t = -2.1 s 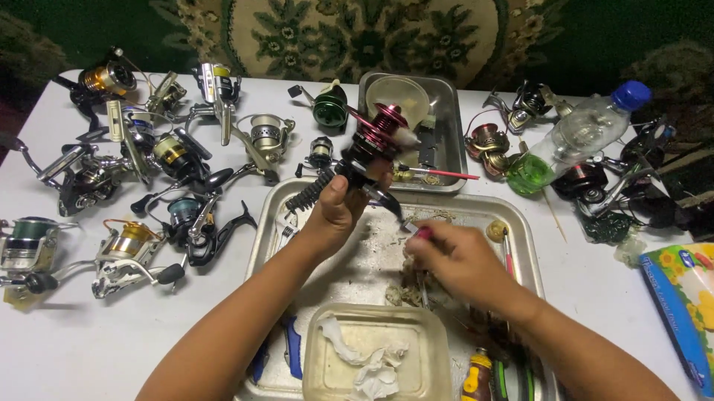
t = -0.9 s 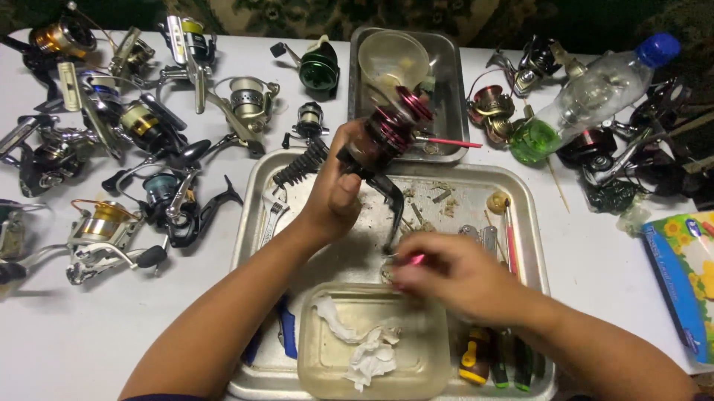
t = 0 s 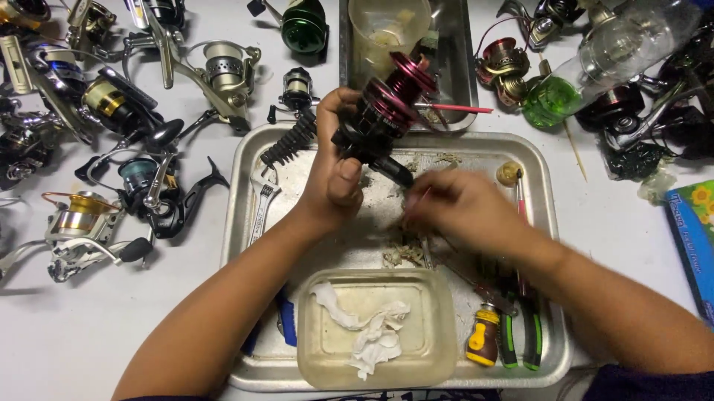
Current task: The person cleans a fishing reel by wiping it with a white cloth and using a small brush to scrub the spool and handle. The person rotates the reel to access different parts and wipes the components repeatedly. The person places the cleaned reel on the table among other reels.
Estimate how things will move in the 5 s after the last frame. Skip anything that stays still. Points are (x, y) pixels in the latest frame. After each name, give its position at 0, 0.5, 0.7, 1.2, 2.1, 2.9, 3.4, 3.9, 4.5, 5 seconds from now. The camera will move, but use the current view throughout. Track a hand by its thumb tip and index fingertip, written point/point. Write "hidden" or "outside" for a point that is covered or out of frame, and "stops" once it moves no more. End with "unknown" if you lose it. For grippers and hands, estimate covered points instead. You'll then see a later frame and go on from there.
black and magenta spinning fishing reel: (379, 118) (390, 120) (383, 117) (393, 118) (404, 126) (399, 124) (396, 140) (357, 82) (366, 87) (360, 98)
left hand: (357, 157)/(359, 96) (363, 167)/(354, 96) (365, 168)/(351, 87) (370, 169)/(352, 96) (384, 178)/(356, 99) (371, 141)/(366, 104) (365, 134)/(373, 122) (314, 113)/(348, 90) (340, 111)/(380, 133) (359, 144)/(349, 87)
right hand: (408, 207)/(404, 205) (458, 155)/(459, 149) (404, 262)/(400, 245) (417, 206)/(412, 194) (411, 202)/(414, 189) (410, 177)/(410, 136) (389, 159)/(386, 151) (428, 179)/(446, 127) (452, 149)/(464, 125) (459, 112)/(461, 100)

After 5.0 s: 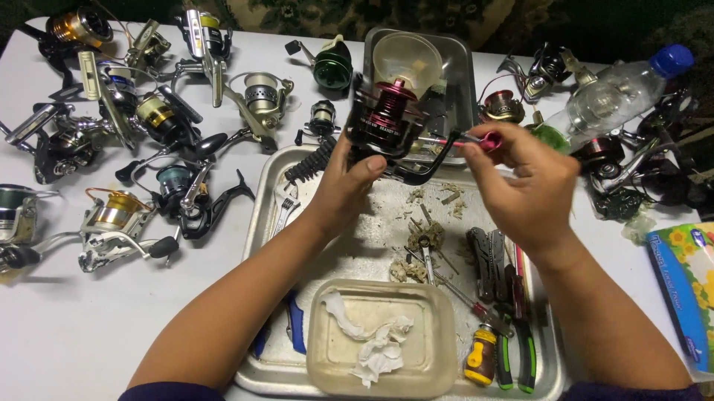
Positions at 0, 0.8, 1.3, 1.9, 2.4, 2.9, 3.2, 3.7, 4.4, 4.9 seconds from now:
black and magenta spinning fishing reel: (384, 129) (379, 124) (379, 129) (381, 134) (384, 132) (391, 126) (382, 130) (380, 130) (368, 127) (370, 129)
left hand: (384, 166)/(371, 121) (368, 154)/(365, 108) (371, 158)/(351, 98) (360, 164)/(341, 98) (367, 168)/(341, 100) (377, 162)/(355, 102) (376, 161)/(347, 104) (371, 158)/(350, 102) (354, 157)/(331, 100) (357, 158)/(333, 97)
right hand: (467, 147)/(469, 138) (428, 240)/(434, 217) (433, 262)/(435, 234) (436, 195)/(444, 183) (412, 268)/(403, 247) (488, 170)/(493, 154) (456, 237)/(458, 217) (460, 165)/(460, 149) (466, 165)/(477, 142) (441, 186)/(438, 169)

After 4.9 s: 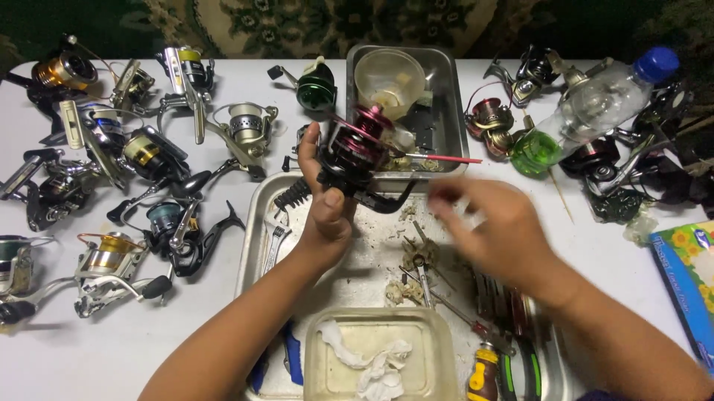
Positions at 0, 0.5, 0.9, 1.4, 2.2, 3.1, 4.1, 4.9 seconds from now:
black and magenta spinning fishing reel: (354, 158) (362, 158) (363, 162) (368, 171) (355, 165) (342, 161) (387, 150) (387, 176)
left hand: (340, 192)/(316, 127) (350, 202)/(330, 136) (349, 195)/(323, 126) (351, 204)/(329, 132) (343, 205)/(317, 128) (317, 186)/(368, 159) (369, 179)/(382, 154) (367, 193)/(385, 180)
right hand: (430, 211)/(426, 194) (405, 263)/(400, 249) (406, 278)/(401, 264) (422, 296)/(418, 281) (458, 260)/(455, 232) (498, 175)/(516, 131) (463, 167)/(453, 154) (476, 171)/(460, 163)

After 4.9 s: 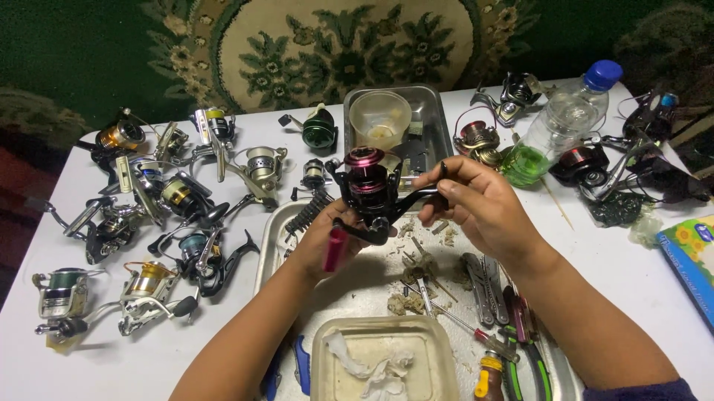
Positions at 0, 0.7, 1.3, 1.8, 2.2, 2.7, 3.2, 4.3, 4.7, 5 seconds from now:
black and magenta spinning fishing reel: (371, 194) (451, 184) (439, 194) (449, 191) (469, 179) (454, 193) (457, 192) (463, 181) (419, 225) (421, 220)
left hand: (358, 211)/(374, 199) (380, 214)/(388, 198) (387, 211)/(386, 173) (378, 201)/(387, 178) (397, 272)/(412, 258) (412, 248)/(424, 227) (369, 229)/(383, 218) (292, 153)/(322, 132) (447, 272)/(459, 188) (404, 262)/(383, 144)
right hand: (443, 182)/(431, 176) (504, 140)/(493, 172) (484, 154)/(485, 187) (499, 154)/(497, 189) (521, 146)/(511, 183) (497, 158)/(490, 193) (511, 153)/(505, 187) (579, 180)/(561, 218) (558, 204)/(528, 230) (509, 231)/(515, 252)

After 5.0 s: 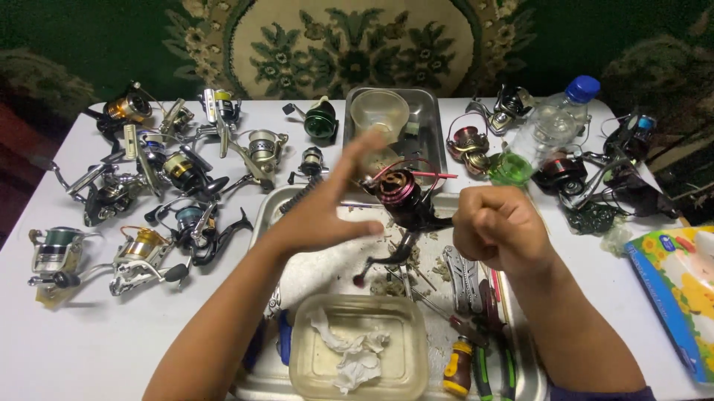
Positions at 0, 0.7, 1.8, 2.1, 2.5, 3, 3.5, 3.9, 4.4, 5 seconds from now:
black and magenta spinning fishing reel: (406, 202) (415, 219) (430, 209) (419, 217) (411, 214) (413, 215) (417, 202) (413, 174) (362, 193) (342, 162)
left hand: (387, 236)/(377, 130) (401, 238)/(399, 196) (389, 215)/(420, 176) (400, 232)/(391, 194) (406, 227)/(389, 185) (402, 233)/(396, 192) (397, 222)/(402, 149) (332, 189)/(335, 149) (330, 193)/(373, 185) (345, 180)/(348, 153)
right hand: (482, 214)/(488, 237) (449, 230)/(471, 257) (482, 215)/(494, 243) (468, 223)/(483, 247) (460, 227)/(476, 250) (456, 226)/(475, 251) (463, 229)/(482, 252) (479, 170)/(487, 201) (424, 172)/(437, 202) (401, 140)/(385, 128)

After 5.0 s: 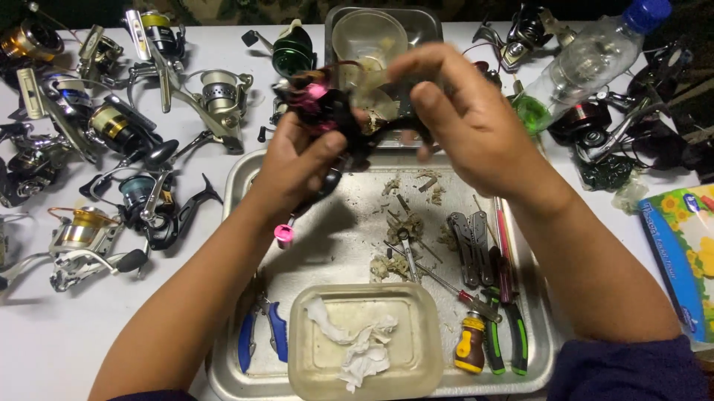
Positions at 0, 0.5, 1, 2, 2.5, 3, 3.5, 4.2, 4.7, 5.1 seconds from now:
black and magenta spinning fishing reel: (332, 123) (274, 112) (272, 111) (306, 128) (302, 131) (292, 123) (295, 125) (318, 137) (326, 146) (386, 136)
left hand: (338, 147)/(339, 105) (271, 114)/(269, 100) (271, 110)/(266, 98) (309, 140)/(307, 116) (305, 140)/(301, 119) (301, 135)/(297, 115) (304, 137)/(300, 114) (317, 146)/(326, 119) (318, 158)/(322, 130) (294, 139)/(326, 107)
right hand: (419, 92)/(392, 72) (410, 151)/(405, 143) (405, 154)/(405, 143) (520, 195)/(520, 172) (434, 235)/(425, 216) (413, 233)/(415, 232) (407, 229)/(419, 226) (380, 122)/(370, 116) (381, 127)/(374, 124) (451, 115)/(442, 120)

